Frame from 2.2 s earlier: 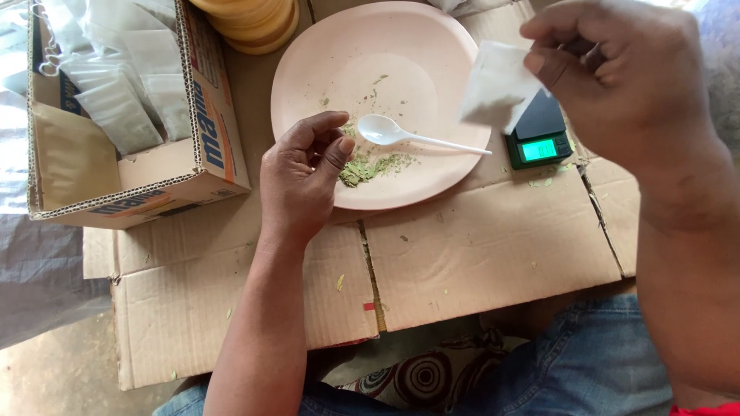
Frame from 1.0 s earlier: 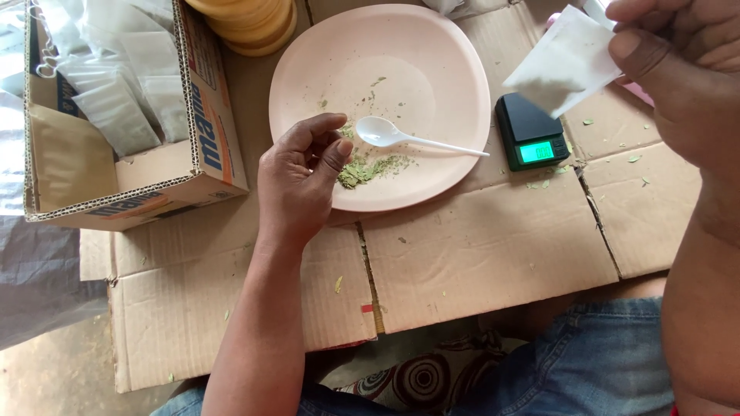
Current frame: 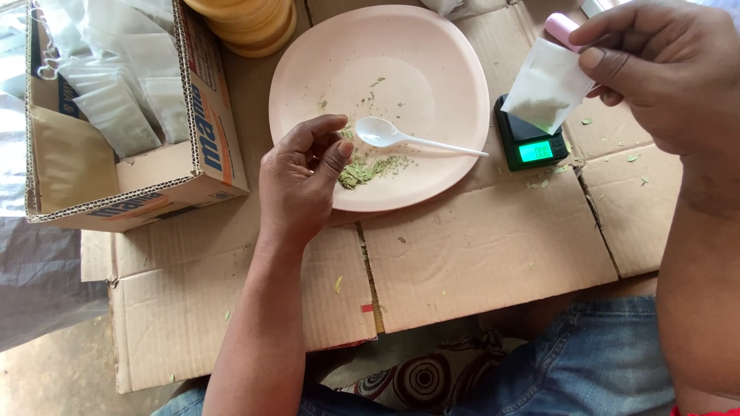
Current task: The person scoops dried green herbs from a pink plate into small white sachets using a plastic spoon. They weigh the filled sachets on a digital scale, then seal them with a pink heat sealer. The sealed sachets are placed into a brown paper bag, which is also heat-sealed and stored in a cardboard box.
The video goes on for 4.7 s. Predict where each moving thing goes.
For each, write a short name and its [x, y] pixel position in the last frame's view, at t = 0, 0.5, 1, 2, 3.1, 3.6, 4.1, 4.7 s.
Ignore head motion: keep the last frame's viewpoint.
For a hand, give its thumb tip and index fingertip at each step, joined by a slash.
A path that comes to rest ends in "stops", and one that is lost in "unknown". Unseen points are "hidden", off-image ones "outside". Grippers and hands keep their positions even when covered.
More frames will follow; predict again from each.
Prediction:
white herb-filled sachet: [547, 86] [536, 94] [530, 101] [530, 101] [563, 60] [559, 68] [559, 69] [547, 79]
right hand: [580, 53]/[576, 38] [574, 62]/[566, 56] [579, 56]/[579, 55] [579, 58]/[576, 60] [610, 41]/[607, 17] [606, 41]/[602, 20] [597, 42]/[595, 27] [579, 49]/[579, 37]

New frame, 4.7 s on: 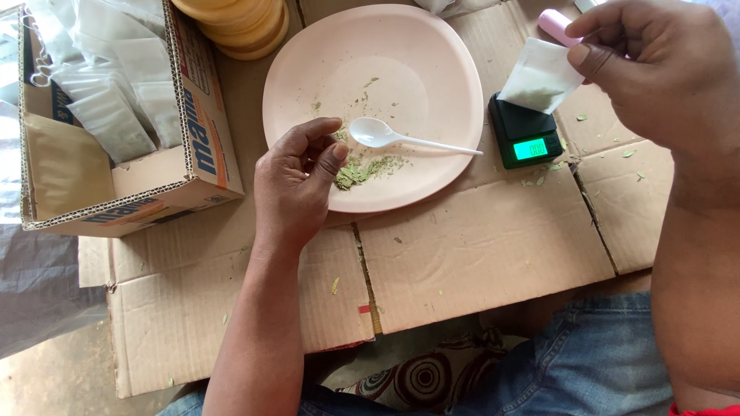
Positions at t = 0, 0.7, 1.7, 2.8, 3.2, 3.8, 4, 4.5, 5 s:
white herb-filled sachet: [540, 76] [511, 108] [507, 124] [487, 121] [436, 153] [365, 216] [364, 219] [326, 203] [344, 214]
pink heat sealer: [557, 25] [557, 25] [557, 25] [557, 25] [557, 25] [557, 25] [557, 25] [609, 42] [624, 13]
left hand: [344, 147]/[339, 123] [345, 147]/[339, 123] [344, 146]/[339, 123] [344, 146]/[339, 122] [395, 178]/[382, 124] [349, 215]/[356, 209] [371, 222]/[365, 213] [322, 212]/[327, 199] [338, 221]/[344, 208]
right hand: [571, 45]/[571, 33] [533, 115]/[528, 103] [535, 108]/[529, 93] [492, 155]/[506, 148] [456, 143]/[469, 132] [388, 208]/[383, 192] [385, 201]/[377, 194] [598, 74]/[636, 21] [627, 61]/[648, 1]

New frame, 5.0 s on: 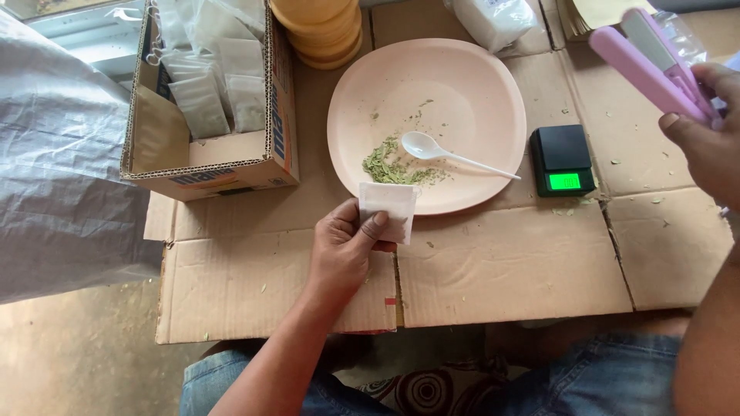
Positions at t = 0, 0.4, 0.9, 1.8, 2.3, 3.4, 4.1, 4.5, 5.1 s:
white herb-filled sachet: [387, 211] [404, 215] [410, 229] [412, 227] [414, 228] [413, 225] [414, 225] [413, 227] [399, 210]
pink heat sealer: [665, 75] [483, 190] [454, 204] [455, 205] [456, 205] [459, 202] [459, 202] [459, 203] [554, 101]
left hand: [383, 215]/[389, 206] [400, 216]/[405, 204] [404, 218]/[410, 206] [404, 220]/[409, 204] [406, 220]/[409, 206] [406, 224]/[409, 215] [403, 221]/[408, 213] [399, 219]/[405, 208] [385, 216]/[385, 216]
right hand: [663, 117]/[688, 68] [497, 221]/[490, 160] [468, 232]/[459, 186] [468, 230]/[459, 188] [467, 229]/[460, 190] [469, 224]/[463, 188] [468, 225]/[463, 186] [467, 226]/[462, 188] [563, 145]/[572, 107]

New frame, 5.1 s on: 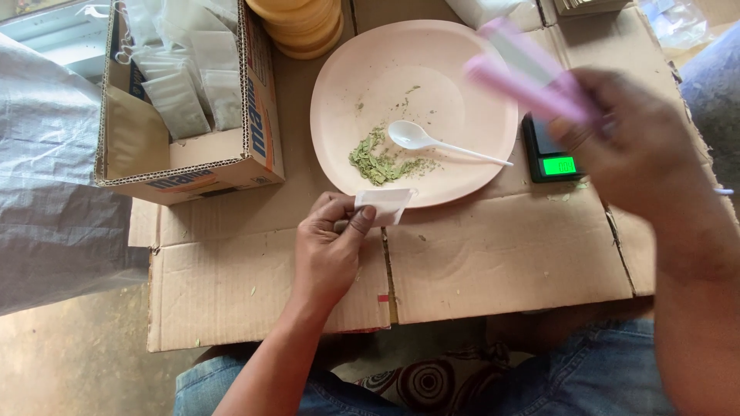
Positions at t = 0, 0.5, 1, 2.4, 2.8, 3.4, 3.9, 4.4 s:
white herb-filled sachet: [383, 206] [381, 205] [378, 208] [339, 198] stops
pink heat sealer: [541, 81] [629, 84] [627, 101] stops
brown paper pouch: hidden hidden outside [533, 5] [401, 207] [375, 221] [372, 243] [371, 246]
left hand: [373, 211]/[373, 211] [371, 209]/[365, 203] [370, 211]/[352, 190] [349, 195]/[339, 172] [380, 206]/[357, 172] [362, 218]/[336, 182] [367, 227]/[359, 202] [367, 231]/[364, 210]
right hand: [557, 127]/[565, 85] [627, 110]/[659, 92] outside outside [415, 164]/[411, 143] [422, 215]/[419, 177] [402, 236]/[404, 218] [399, 236]/[398, 221]

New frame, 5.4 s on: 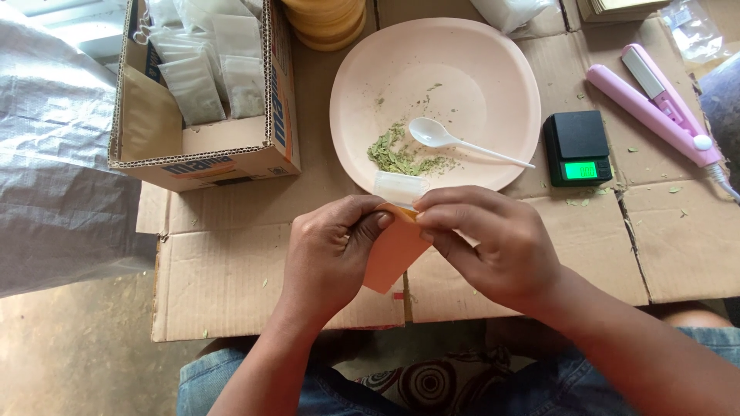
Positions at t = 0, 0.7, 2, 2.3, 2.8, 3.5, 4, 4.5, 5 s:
white herb-filled sachet: [398, 190] [398, 190] [398, 190] [398, 190] [398, 190] [398, 190] [394, 213] [453, 200] [447, 216]
brown paper pouch: [393, 245] [405, 231] [419, 179] [402, 185] [387, 227] [356, 219] [345, 220] [366, 220] [373, 222]
left hand: [384, 213]/[390, 210] [395, 249]/[390, 197] [381, 230]/[361, 166] [390, 229]/[360, 158] [379, 241]/[388, 170] [367, 241]/[354, 168] [363, 242]/[343, 169] [373, 241]/[365, 173] [367, 246]/[375, 179]
right hand: [425, 230]/[422, 223] [441, 215]/[430, 209] [473, 178]/[453, 185] [446, 200]/[444, 220] [404, 256]/[373, 242] [438, 179]/[431, 163] [393, 196]/[385, 165] [476, 179]/[478, 174] [460, 197]/[454, 187]

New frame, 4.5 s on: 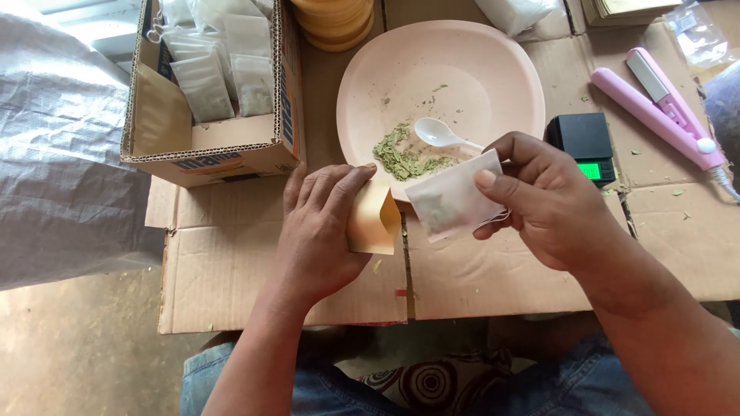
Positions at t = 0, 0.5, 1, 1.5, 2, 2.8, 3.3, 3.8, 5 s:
white herb-filled sachet: [457, 196] [446, 213] [449, 212] [474, 203] [468, 199] [475, 195] [483, 194] [498, 219] [456, 196]
brown paper pouch: [370, 217] [377, 220] [384, 217] [414, 186] [416, 180] [419, 178] [414, 176] [433, 194] [434, 139]
left hand: [377, 238]/[370, 171] [371, 244]/[379, 177] [372, 239]/[394, 173] [369, 189]/[448, 146] [363, 185]/[449, 143] [370, 176]/[447, 133] [393, 197]/[452, 138] [412, 207]/[476, 161] [398, 111]/[413, 105]
right hand: [478, 178]/[481, 173] [463, 195]/[457, 185] [465, 193]/[473, 186] [475, 198]/[489, 174] [461, 211]/[455, 193] [455, 213]/[451, 184] [507, 218]/[474, 169] [476, 210]/[466, 191] [453, 183]/[453, 166]

